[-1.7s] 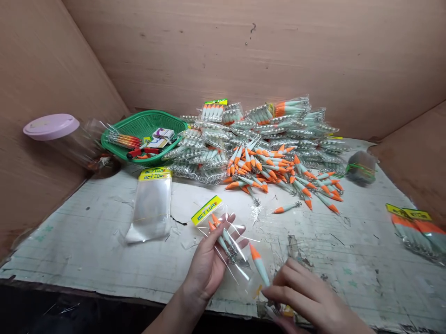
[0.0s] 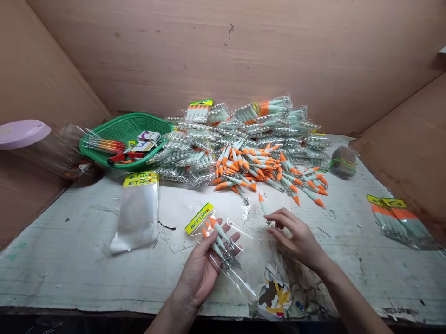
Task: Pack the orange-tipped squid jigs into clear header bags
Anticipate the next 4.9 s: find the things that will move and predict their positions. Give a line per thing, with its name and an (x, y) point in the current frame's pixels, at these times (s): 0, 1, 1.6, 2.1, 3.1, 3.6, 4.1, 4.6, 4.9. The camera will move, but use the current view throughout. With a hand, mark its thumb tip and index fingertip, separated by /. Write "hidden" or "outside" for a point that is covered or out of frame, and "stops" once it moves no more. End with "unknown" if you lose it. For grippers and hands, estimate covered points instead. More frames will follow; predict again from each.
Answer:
clear header bag with yellow label: (218, 246) (233, 260) (226, 255) (232, 256) (224, 248) (221, 245) (224, 245) (212, 241) (212, 241)
orange-tipped squid jig: (220, 231) (234, 245) (228, 247) (234, 247) (224, 235) hidden hidden hidden hidden
orange-tipped squid jig: (264, 208) (240, 239) (235, 243) (240, 243) (229, 228) hidden hidden hidden hidden
orange-tipped squid jig: (314, 198) (314, 198) (314, 206) (321, 218) (257, 251) (264, 262) (282, 263) (272, 225) (272, 225)
left hand: (218, 230)/(219, 220) (224, 242)/(227, 225) (230, 249)/(223, 230) (233, 248)/(230, 234) (226, 237)/(226, 222) (231, 237)/(229, 225) (221, 229)/(220, 216) (219, 230)/(213, 217) (224, 233)/(219, 219)
right hand: (276, 230)/(268, 222) (285, 266)/(283, 261) (323, 209)/(322, 212) (304, 221)/(305, 220) (281, 297)/(265, 280) (298, 306)/(286, 294) (337, 308)/(319, 289) (283, 244)/(281, 234) (236, 265)/(237, 270)

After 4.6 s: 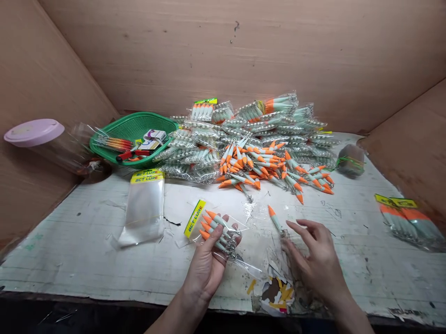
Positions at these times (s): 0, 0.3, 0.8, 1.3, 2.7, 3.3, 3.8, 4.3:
clear header bag with yellow label: (216, 238) (216, 237) (215, 240) (222, 237) (234, 237) (236, 233) stops
orange-tipped squid jig: (276, 222) (276, 222) (276, 222) (278, 222) (246, 233) hidden hidden hidden
left hand: (223, 226)/(217, 214) (228, 230)/(223, 216) (224, 231)/(217, 218) (222, 225)/(220, 212) (231, 244)/(210, 211) (232, 261)/(244, 231) (238, 257)/(245, 229) (234, 253)/(245, 226)
right hand: (286, 241)/(284, 232) (240, 260)/(240, 266) (253, 266)/(249, 264) (287, 242)/(281, 235) (260, 260)/(256, 263) (256, 254)/(248, 255) (254, 256)/(249, 256) (249, 254)/(249, 255)

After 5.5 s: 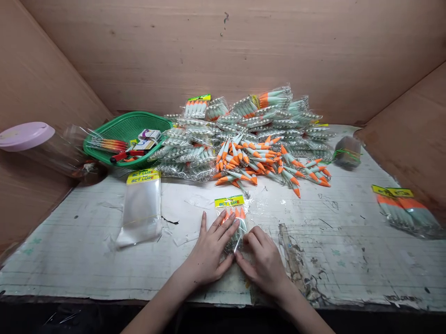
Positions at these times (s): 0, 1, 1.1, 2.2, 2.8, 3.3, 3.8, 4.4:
clear header bag with yellow label: (233, 227) (231, 226) (232, 227) (233, 237) (234, 240) (413, 204) (419, 205) (415, 208)
clear header bag with yellow label: (141, 209) (141, 209) (141, 209) (141, 209) (141, 209) (139, 209) (137, 209) (210, 218)
left hand: (229, 252)/(241, 223) (223, 260)/(216, 238) (222, 261)/(216, 238) (213, 264)/(219, 272) (220, 250)/(218, 252) unknown
right hand: (241, 248)/(244, 248) (227, 273)/(224, 278) (226, 271)/(225, 279) (258, 270)/(251, 275) (250, 251)/(248, 254) (423, 205)/(429, 205) (369, 202)/(374, 197) (233, 242)/(230, 235)

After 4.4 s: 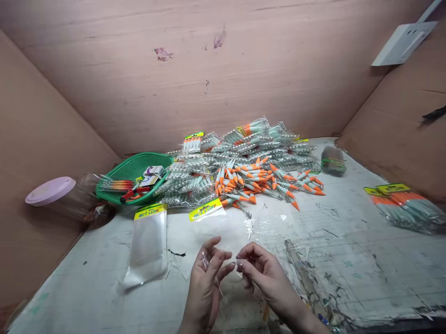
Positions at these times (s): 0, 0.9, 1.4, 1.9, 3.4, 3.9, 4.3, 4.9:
clear header bag with yellow label: (215, 243) (206, 245) (200, 259) (196, 257) (219, 259) (228, 264) (226, 267) (214, 264)
pair of orange-tipped squid jigs: hidden (256, 221) (257, 231) (249, 238) (233, 270) (232, 257) (225, 258) (211, 255)
left hand: (220, 250)/(214, 242) (212, 246)/(212, 244) (196, 248)/(203, 239) (196, 251)/(203, 243) (220, 249)/(229, 246) (230, 257)/(238, 248) (232, 265)/(236, 246) (216, 264)/(217, 243)
right hand: (237, 263)/(235, 258) (258, 210)/(255, 211) (266, 236)/(255, 231) (257, 263)/(243, 251) (249, 304)/(242, 300) (261, 291)/(241, 274) (255, 294)/(236, 271) (263, 226)/(256, 227)

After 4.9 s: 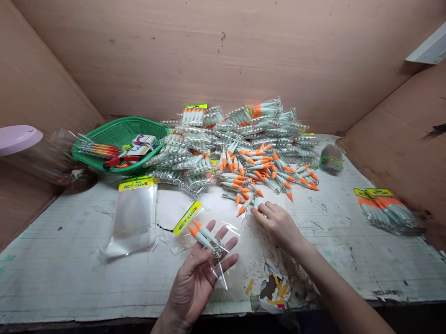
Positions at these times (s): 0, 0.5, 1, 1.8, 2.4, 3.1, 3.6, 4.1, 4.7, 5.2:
clear header bag with yellow label: (204, 243) (206, 243) (213, 248) (219, 245) (225, 246) (215, 249) (220, 246) (209, 247) (208, 244) (216, 243)
pair of orange-tipped squid jigs: (203, 236) (202, 241) (209, 244) (216, 242) (223, 244) (211, 246) (216, 246) (205, 250) (201, 245) (210, 248)
orange-tipped squid jig: (256, 203) (289, 208) (290, 223) (253, 274) (236, 240) (220, 237) (225, 237) (211, 239) (208, 233) (218, 238)
orange-tipped squid jig: (245, 206) (284, 217) (281, 216) (281, 216) (281, 216) (283, 219) (238, 243) (216, 233) (213, 228) (223, 231)
orange-tipped squid jig: hidden hidden hidden hidden hidden (273, 186) (273, 186) (273, 186) (276, 233) (239, 240)
left hand: (209, 244)/(210, 224) (206, 238)/(208, 226) (211, 238)/(215, 227) (218, 233)/(220, 224) (227, 240)/(235, 233) (220, 237)/(220, 228) (225, 238)/(227, 229) (208, 242)/(208, 223) (209, 235)/(209, 223) (222, 240)/(222, 223)
right hand: (259, 212)/(251, 213) (289, 201)/(289, 207) (295, 242)/(293, 232) (271, 305)/(262, 307) (265, 270)/(252, 264) (285, 238)/(281, 230) (265, 274)/(253, 268) (269, 253)/(270, 245) (303, 268)/(289, 258) (271, 274)/(252, 266)

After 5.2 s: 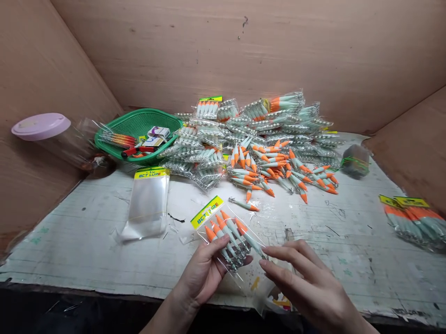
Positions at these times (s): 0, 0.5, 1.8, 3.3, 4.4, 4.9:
clear header bag with yellow label: (224, 238) (230, 241) (236, 234) (239, 239) (342, 212) (419, 216)
orange-tipped squid jig: (232, 226) (239, 234) hidden hidden hidden hidden
left hand: (231, 235)/(231, 218) (237, 243)/(242, 228) (231, 269)/(210, 229) (222, 274)/(231, 279) unknown
right hand: (281, 275)/(261, 264) (279, 272)/(271, 274) (236, 288)/(229, 291) (263, 278)/(253, 278) (375, 230)/(360, 231) (420, 212)/(434, 208)

